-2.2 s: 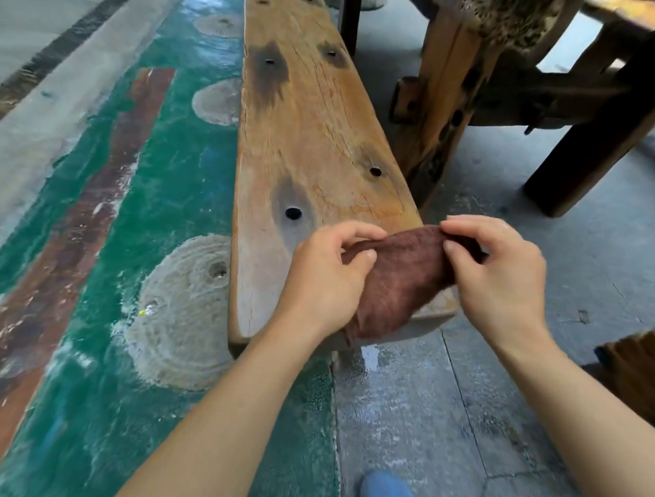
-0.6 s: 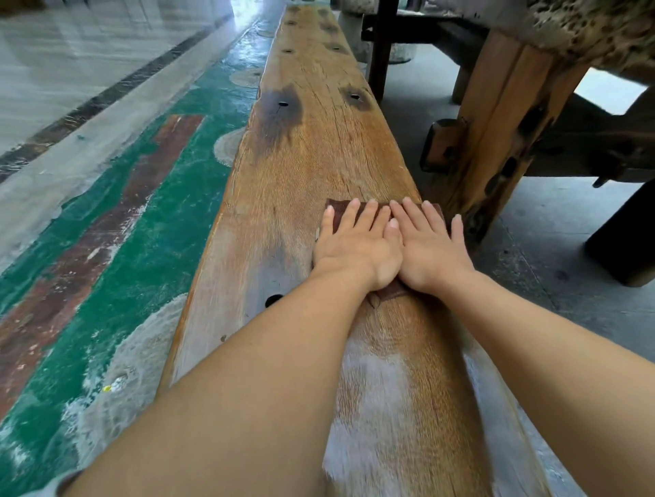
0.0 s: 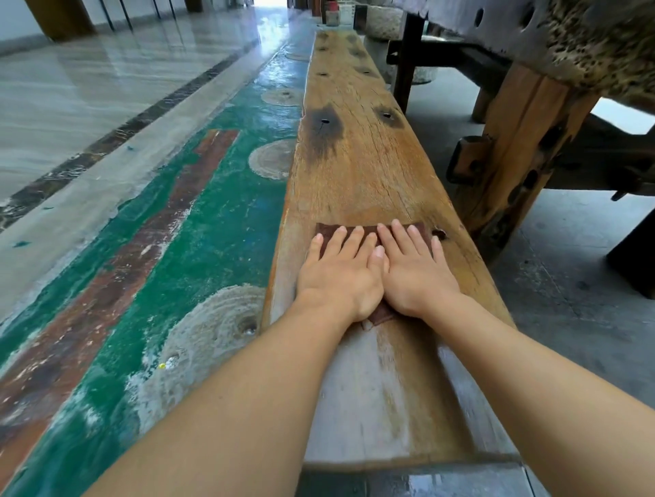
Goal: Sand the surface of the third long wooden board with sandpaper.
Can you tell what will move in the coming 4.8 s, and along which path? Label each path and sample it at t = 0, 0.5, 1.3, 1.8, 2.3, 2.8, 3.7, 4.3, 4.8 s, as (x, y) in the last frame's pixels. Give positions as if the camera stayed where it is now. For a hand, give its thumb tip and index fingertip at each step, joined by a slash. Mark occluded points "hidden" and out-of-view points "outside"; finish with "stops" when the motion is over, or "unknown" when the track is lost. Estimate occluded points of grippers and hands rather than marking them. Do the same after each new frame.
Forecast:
dark brown folded cloth: (372, 256) (330, 339) (339, 270) (342, 199) (350, 168) (365, 161) (417, 206) (398, 145) (388, 130)
left hand: (377, 249)/(371, 227) (336, 339)/(330, 287) (338, 261)/(335, 232) (343, 191)/(335, 176) (352, 165)/(344, 155) (365, 157)/(360, 142) (417, 208)/(414, 195) (397, 141)/(398, 131) (385, 123)/(386, 117)
right hand: (377, 246)/(381, 222) (343, 329)/(348, 277) (345, 261)/(348, 228) (350, 190)/(350, 170) (358, 164)/(359, 147) (372, 159)/(376, 146) (424, 207)/(427, 191) (403, 144)/(410, 135) (390, 129)/(397, 121)

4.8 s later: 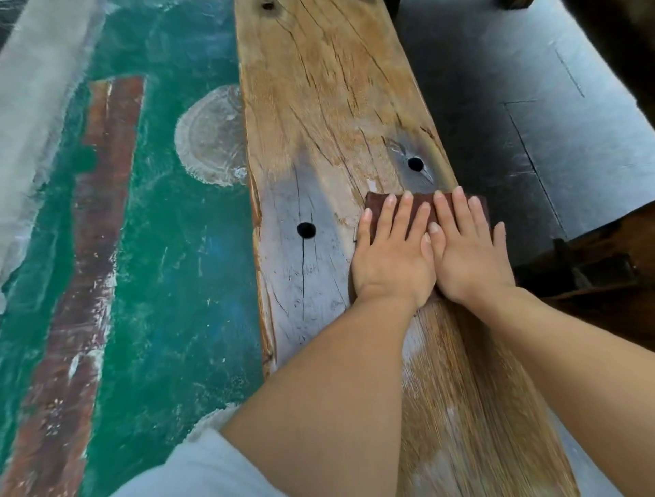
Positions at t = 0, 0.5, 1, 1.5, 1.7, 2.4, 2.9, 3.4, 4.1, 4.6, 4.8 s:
dark brown folded cloth: (427, 227) (371, 277) (369, 482) (371, 494) (349, 390) (321, 188) (328, 116) (332, 97) (410, 214) (405, 172) (390, 128)
left hand: (427, 229)/(422, 194) (365, 284)/(359, 242) outside/(349, 459) outside/(353, 466) (346, 416)/(335, 362) (317, 193)/(311, 158) (322, 118)/(316, 88) (328, 97)/(322, 67) (409, 217)/(406, 182) (403, 175)/(402, 142) (386, 128)/(384, 96)
right hand: (431, 225)/(441, 193) (379, 274)/(387, 232) outside/(375, 421) outside/(382, 441) (358, 391)/(365, 337) (329, 191)/(337, 155) (334, 118)/(341, 88) (339, 97)/(346, 72) (416, 218)/(429, 184) (412, 178)/(424, 147) (394, 131)/(404, 104)

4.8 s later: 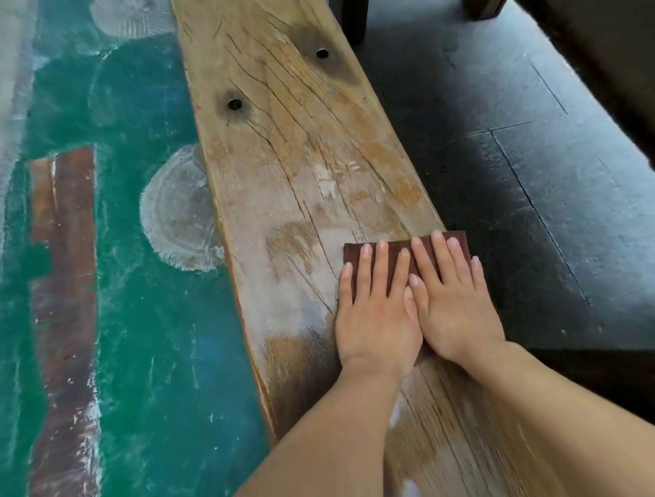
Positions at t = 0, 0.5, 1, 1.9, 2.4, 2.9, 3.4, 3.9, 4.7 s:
dark brown folded cloth: (410, 275) (365, 179) (354, 179) (289, 297) (288, 295) (264, 203) (235, 87) (233, 61) (341, 144)
left hand: (408, 283)/(400, 242) (361, 180)/(354, 147) (346, 183)/(341, 151) (286, 320)/(278, 285) (285, 316)/(279, 284) (254, 208)/(246, 176) (226, 85)/(219, 63) (226, 59)/(219, 38) (337, 147)/(329, 116)
right hand: (414, 274)/(419, 234) (367, 176)/(374, 145) (356, 177)/(363, 146) (294, 299)/(301, 255) (295, 298)/(300, 252) (271, 203)/(272, 163) (240, 87)/(241, 59) (238, 58)/(238, 35) (348, 144)/(352, 115)

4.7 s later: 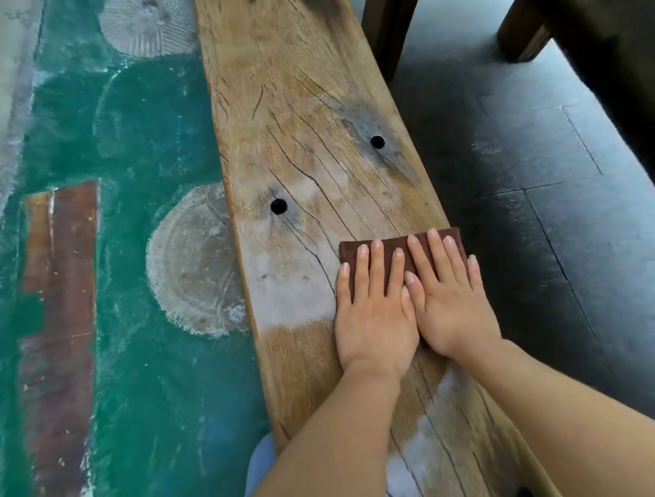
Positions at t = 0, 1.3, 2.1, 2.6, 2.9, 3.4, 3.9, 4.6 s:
dark brown folded cloth: (404, 273) (357, 137) (329, 180) (298, 259) (286, 211) (262, 99) (255, 44) (307, 81)
left hand: (404, 285)/(394, 241) (355, 140)/(348, 108) (321, 183)/(315, 150) (292, 269)/(285, 228) (281, 216)/(279, 182) (255, 97)/(251, 69) (247, 40)/(245, 17) (302, 82)/(294, 53)
right hand: (411, 271)/(415, 233) (364, 140)/(368, 111) (334, 180)/(341, 145) (307, 263)/(315, 221) (297, 213)/(302, 174) (270, 100)/(276, 69) (259, 42)/(267, 21) (311, 84)/(317, 57)

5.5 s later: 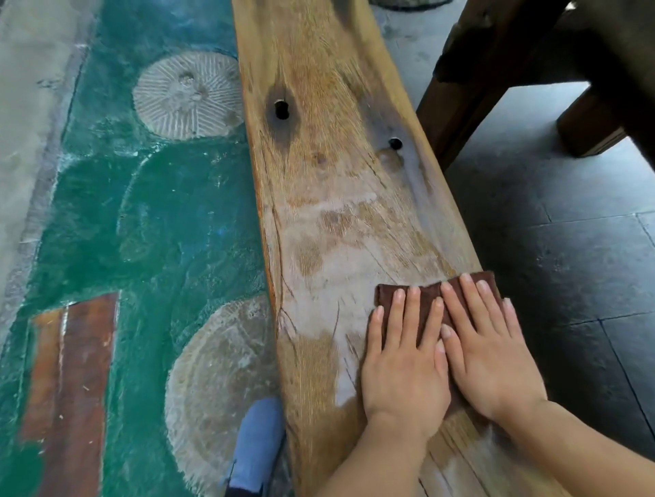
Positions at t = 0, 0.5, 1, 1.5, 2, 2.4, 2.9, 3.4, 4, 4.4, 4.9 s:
dark brown folded cloth: (441, 323) (385, 169) (370, 132) (323, 171) (315, 248) (310, 195) (290, 100) (287, 57) (292, 15) (325, 35) (360, 111)
left hand: (442, 339)/(438, 292) (379, 175)/(379, 142) (364, 133)/(364, 106) (314, 177)/(311, 143) (310, 262)/(306, 220) (306, 205)/(300, 168) (285, 105)/(279, 76) (281, 56)/(279, 36) (285, 13)/outside (322, 35)/(317, 15) (355, 114)/(352, 86)
right hand: (447, 327)/(449, 286) (388, 168)/(395, 144) (375, 130)/(381, 107) (327, 172)/(335, 140) (323, 249)/(329, 210) (317, 197)/(321, 164) (296, 100)/(300, 71) (292, 56)/(295, 34) (294, 14)/outside (329, 33)/(335, 14) (365, 113)/(376, 88)

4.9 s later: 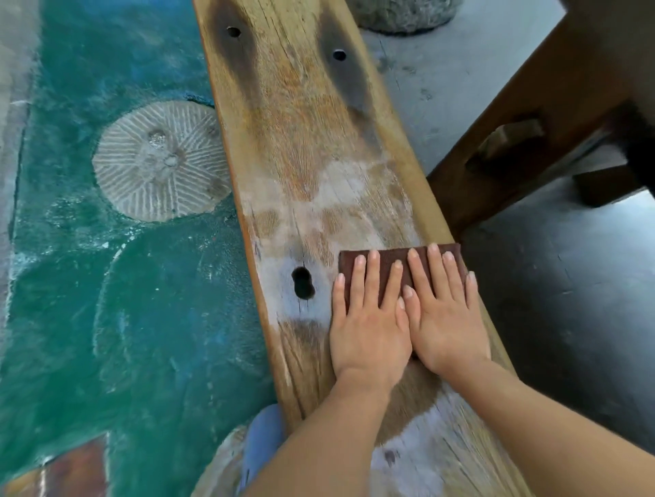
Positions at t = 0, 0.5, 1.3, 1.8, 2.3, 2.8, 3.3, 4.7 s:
dark brown folded cloth: (403, 285) (419, 358) (342, 128) (320, 54) (312, 40) (261, 100) (261, 156) outside
left hand: (400, 295)/(392, 255) (420, 378)/(411, 332) (338, 133)/(335, 100) (315, 52)/(312, 27) (307, 44)/(302, 19) (253, 108)/(243, 76) (253, 174)/(253, 159) outside
right hand: (409, 285)/(418, 247) (427, 357)/(436, 315) (348, 128)/(354, 100) (326, 55)/(331, 31) (318, 39)/(324, 22) (269, 104)/(275, 82) (265, 147)/(278, 135) outside

